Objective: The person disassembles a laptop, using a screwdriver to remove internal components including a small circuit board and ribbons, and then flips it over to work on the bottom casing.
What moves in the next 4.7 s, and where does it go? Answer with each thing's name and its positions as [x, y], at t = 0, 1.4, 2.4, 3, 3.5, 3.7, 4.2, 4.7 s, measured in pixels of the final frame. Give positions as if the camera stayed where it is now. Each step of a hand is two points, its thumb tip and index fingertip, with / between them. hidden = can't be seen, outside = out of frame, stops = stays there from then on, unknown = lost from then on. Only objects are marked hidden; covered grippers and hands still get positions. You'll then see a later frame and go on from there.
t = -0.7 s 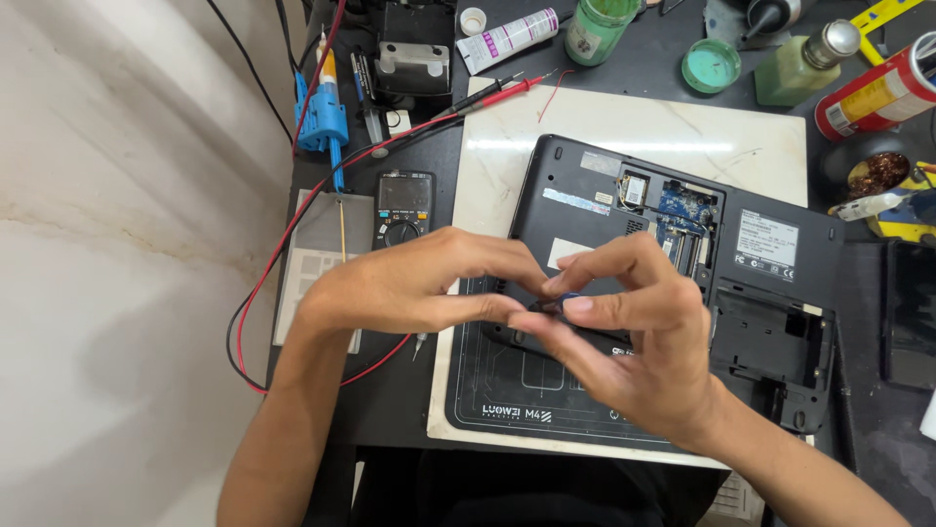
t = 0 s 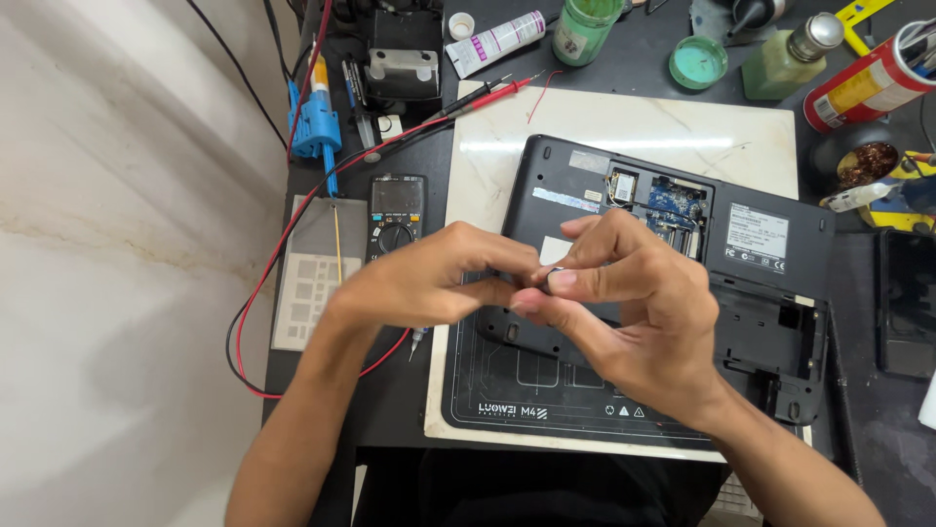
black precision screwdriver with blue cap: [544, 278] [522, 293] [534, 300] [518, 295] [611, 229] [644, 211] [622, 214] [594, 235]
left hand: [518, 310]/[541, 301] [504, 316]/[539, 285] [533, 328]/[540, 299] [514, 328]/[544, 275] [503, 314]/[508, 280] [512, 275]/[505, 264] [544, 289]/[501, 253] [520, 301]/[525, 281]
right hand: [522, 307]/[571, 278] [542, 312]/[555, 278] [521, 329]/[548, 301] [538, 332]/[547, 292] [649, 238]/[698, 179] [713, 198]/[809, 148] [677, 205]/[755, 160] [631, 240]/[687, 189]

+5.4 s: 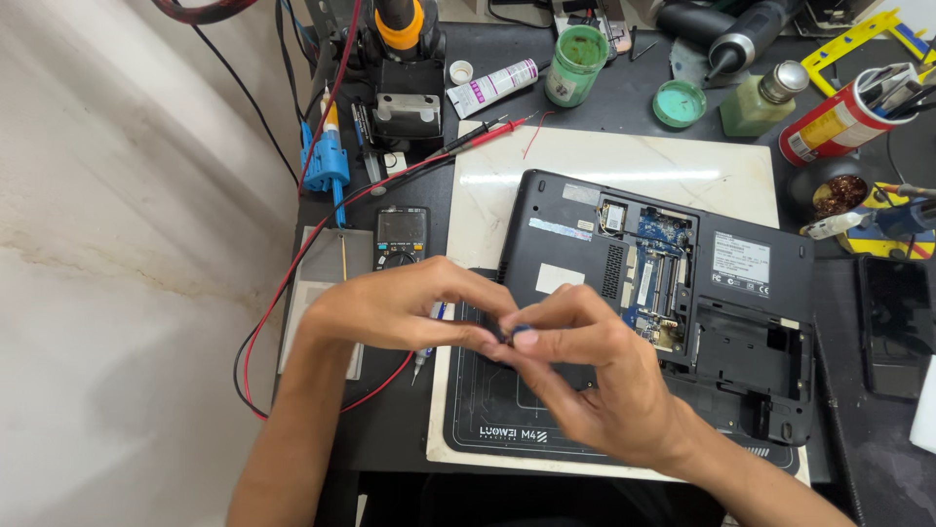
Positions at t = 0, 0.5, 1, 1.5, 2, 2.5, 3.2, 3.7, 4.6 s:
black precision screwdriver with blue cap: [510, 335] [511, 329] [511, 322] [502, 344] [510, 326] [508, 327] [513, 312] [566, 289] [637, 272]
left hand: [492, 362]/[516, 341] [481, 358]/[523, 345] [499, 363]/[532, 340] [503, 375]/[525, 332] [496, 370]/[522, 322] [486, 343]/[522, 321] [484, 388]/[500, 322] [495, 348]/[493, 337] [538, 359]/[520, 323]
right hand: [509, 367]/[536, 333] [496, 387]/[517, 367] [529, 358]/[540, 325] [497, 376]/[525, 338] [499, 349]/[522, 314] [532, 351]/[539, 319] [530, 324]/[530, 285] [595, 289]/[626, 232] [686, 262]/[739, 213]

